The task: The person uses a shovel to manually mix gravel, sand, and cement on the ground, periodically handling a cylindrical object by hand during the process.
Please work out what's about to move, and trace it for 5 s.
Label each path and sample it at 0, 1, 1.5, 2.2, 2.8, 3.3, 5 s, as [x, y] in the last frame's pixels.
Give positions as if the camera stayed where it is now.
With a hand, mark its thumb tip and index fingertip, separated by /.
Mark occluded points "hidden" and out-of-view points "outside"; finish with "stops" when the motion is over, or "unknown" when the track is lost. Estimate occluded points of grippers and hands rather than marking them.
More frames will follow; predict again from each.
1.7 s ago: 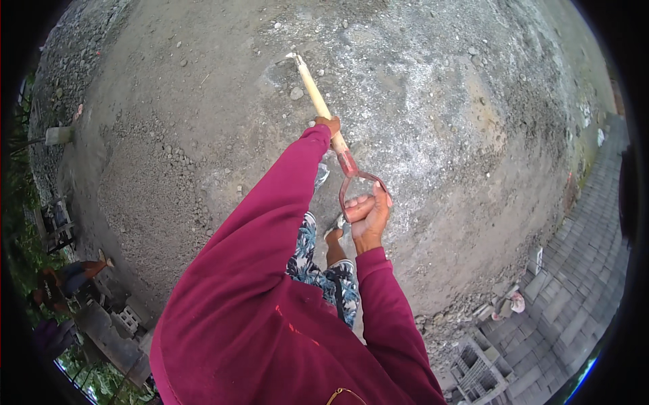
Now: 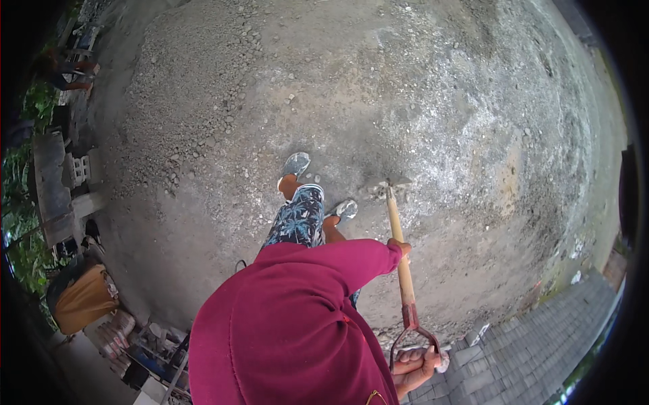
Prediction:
wooden shovel with red D-grip: [405, 273] [166, 174] [205, 162] [189, 165] [205, 169] [228, 165] [251, 153]
left hand: [406, 258]/[405, 255] [172, 169]/[178, 173] [217, 153]/[224, 155] [199, 159]/[204, 162] [223, 162]/[228, 166] [246, 159]/[252, 163] [269, 146]/[272, 153]
right hand: [434, 351]/[430, 344] [168, 157]/[174, 153] [212, 137]/[227, 134] [198, 152]/[207, 147] [198, 161]/[221, 154] [230, 154]/[247, 151] [279, 172]/[281, 176]

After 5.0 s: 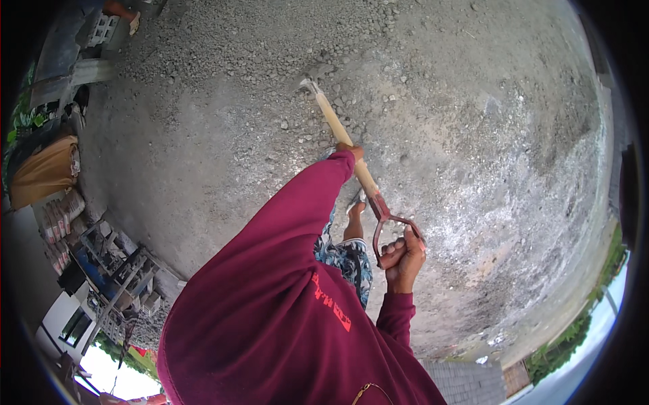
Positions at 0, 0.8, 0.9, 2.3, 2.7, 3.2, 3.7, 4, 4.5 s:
wooden shovel with red D-grip: [352, 157] [330, 204] [336, 210] [388, 230] [402, 271] [438, 291] [447, 64] [432, 43] [442, 63]
left hand: [358, 145]/[353, 151] [334, 184]/[336, 190] [338, 187]/[338, 192] [390, 210]/[377, 209] [402, 255]/[393, 253] [439, 273]/[432, 271] [446, 61]/[430, 55] [428, 47]/[411, 38] [441, 59]/[430, 57]
right hand: [411, 231]/[409, 233] [396, 268]/[397, 258] [397, 270]/[398, 261] [433, 308]/[431, 301] [427, 338]/[425, 338] [456, 364]/[458, 354] [485, 137]/[480, 127] [463, 91]/[462, 91] [475, 135]/[470, 128]

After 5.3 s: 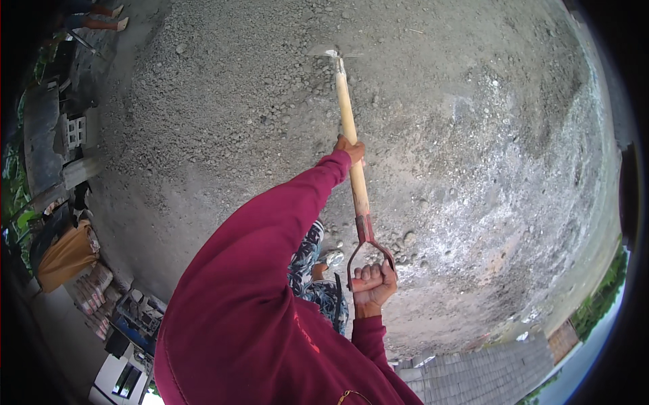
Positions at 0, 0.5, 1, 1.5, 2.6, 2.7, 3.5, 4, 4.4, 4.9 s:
wooden shovel with red D-grip: [356, 167] [360, 224] [363, 228] [361, 281] [343, 256] [362, 277] [394, 295] [398, 327] [388, 286] [396, 358]
small heap of grey stones: [399, 249] [399, 249] [399, 249] [399, 249] [399, 249] [399, 249] [399, 249] [399, 249] [399, 249] [391, 262]
left hand: [361, 143]/[350, 143] [367, 209]/[356, 208] [369, 199]/[358, 196] [368, 259]/[360, 253] [348, 228]/[344, 229] [368, 250]/[365, 252] [400, 267]/[390, 262] [404, 309]/[396, 305] [395, 252]/[382, 248] [402, 341]/[393, 337]
right hand: [387, 264]/[382, 262] [405, 336]/[406, 317] [384, 305]/[380, 311] [391, 358]/[384, 365] [381, 327]/[379, 325] [391, 345]/[390, 343] [409, 361]/[406, 363] [407, 391]/[402, 393] [404, 340]/[400, 340] [398, 402]/[395, 402]

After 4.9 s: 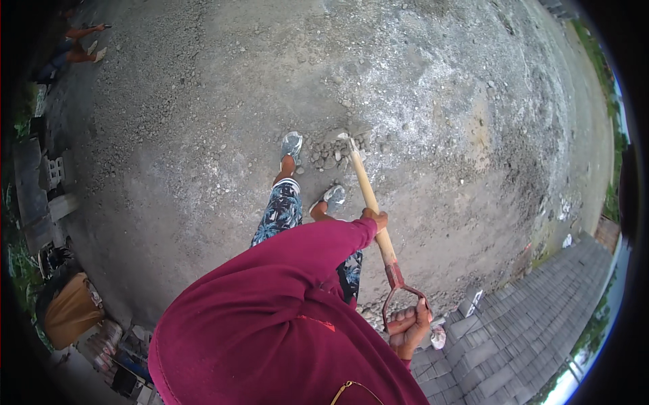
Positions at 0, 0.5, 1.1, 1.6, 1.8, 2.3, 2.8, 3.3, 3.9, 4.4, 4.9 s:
wooden shovel with red D-grip: [379, 227] [346, 148] [343, 210] [339, 204] [389, 237] [423, 231] [374, 191] [313, 204] [320, 185] [328, 215] [341, 255]
left hand: [385, 213]/[372, 217] [355, 142]/[338, 137] [347, 197]/[335, 196] [333, 183]/[319, 186] [387, 218]/[373, 220] [423, 215]/[406, 210] [377, 192]/[370, 184] [328, 198]/[320, 193] [337, 179]/[331, 169] [346, 208]/[341, 198] [350, 234]/[340, 222]
right hand: [426, 303]/[420, 306] [383, 213]/[377, 211] [406, 299]/[397, 306] [403, 247]/[402, 251] [446, 292]/[442, 296] [454, 311]/[450, 305] [361, 256]/[361, 247] [295, 295]/[290, 283] [294, 256]/[296, 247] [291, 292]/[294, 283] [353, 345]/[343, 333]

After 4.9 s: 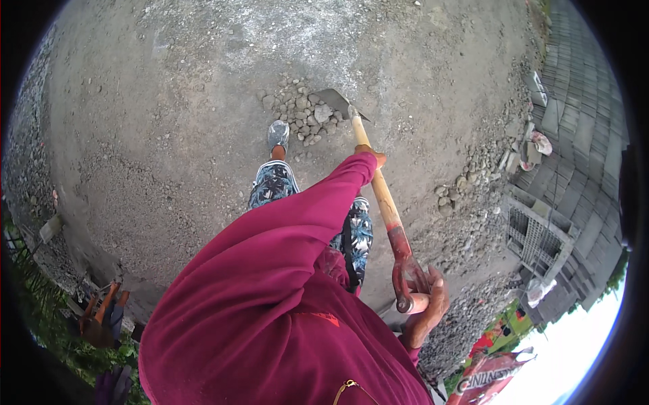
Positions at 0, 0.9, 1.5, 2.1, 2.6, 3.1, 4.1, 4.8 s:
wooden shovel with red D-grip: [381, 192] [439, 197] [395, 193] [334, 181] [328, 242] [403, 316] [399, 314] [307, 274]
small heap of grey stones: [306, 110] [306, 110] [308, 112] [247, 87] [250, 68] [463, 250] hidden hidden
left hand: [379, 158]/[363, 155] [416, 156]/[414, 157] [383, 172]/[382, 175] [315, 144]/[312, 148] [310, 180]/[303, 183] [421, 295]/[420, 291] [389, 249]/[385, 246] [259, 240]/[264, 239]
right hand: [445, 282]/[434, 269] [475, 283]/[481, 276] [455, 256]/[453, 259] [394, 246]/[391, 246] [364, 299]/[358, 299] [356, 351]/[355, 349] [410, 374]/[409, 366] [400, 305]/[402, 286]

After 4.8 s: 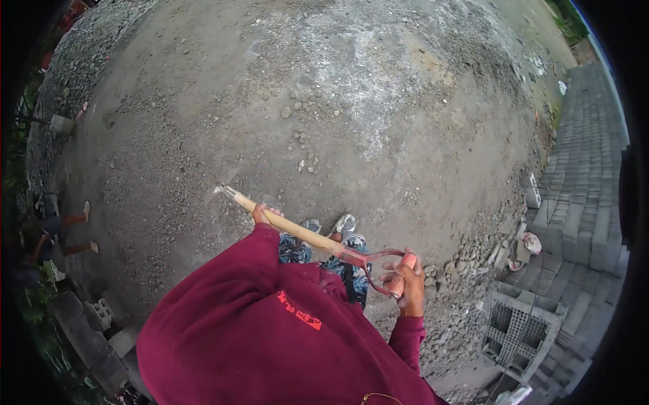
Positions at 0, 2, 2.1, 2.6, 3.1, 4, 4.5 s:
wooden shovel with red D-grip: [302, 234] [280, 108] [290, 101] [275, 117] [290, 108] [318, 44] [333, 24]
left hand: [263, 203]/[267, 208] [294, 117]/[292, 121] [305, 107]/[303, 110] [292, 129]/[287, 134] [310, 121]/[306, 123] [227, 85]/[225, 91] [211, 152]/[213, 158]
right hand: [401, 266]/[402, 255] [257, 139]/[255, 143] [265, 128]/[263, 133] [237, 134]/[243, 144] [252, 116]/[255, 124] [368, 36]/[369, 47] [360, 18]/[360, 29]

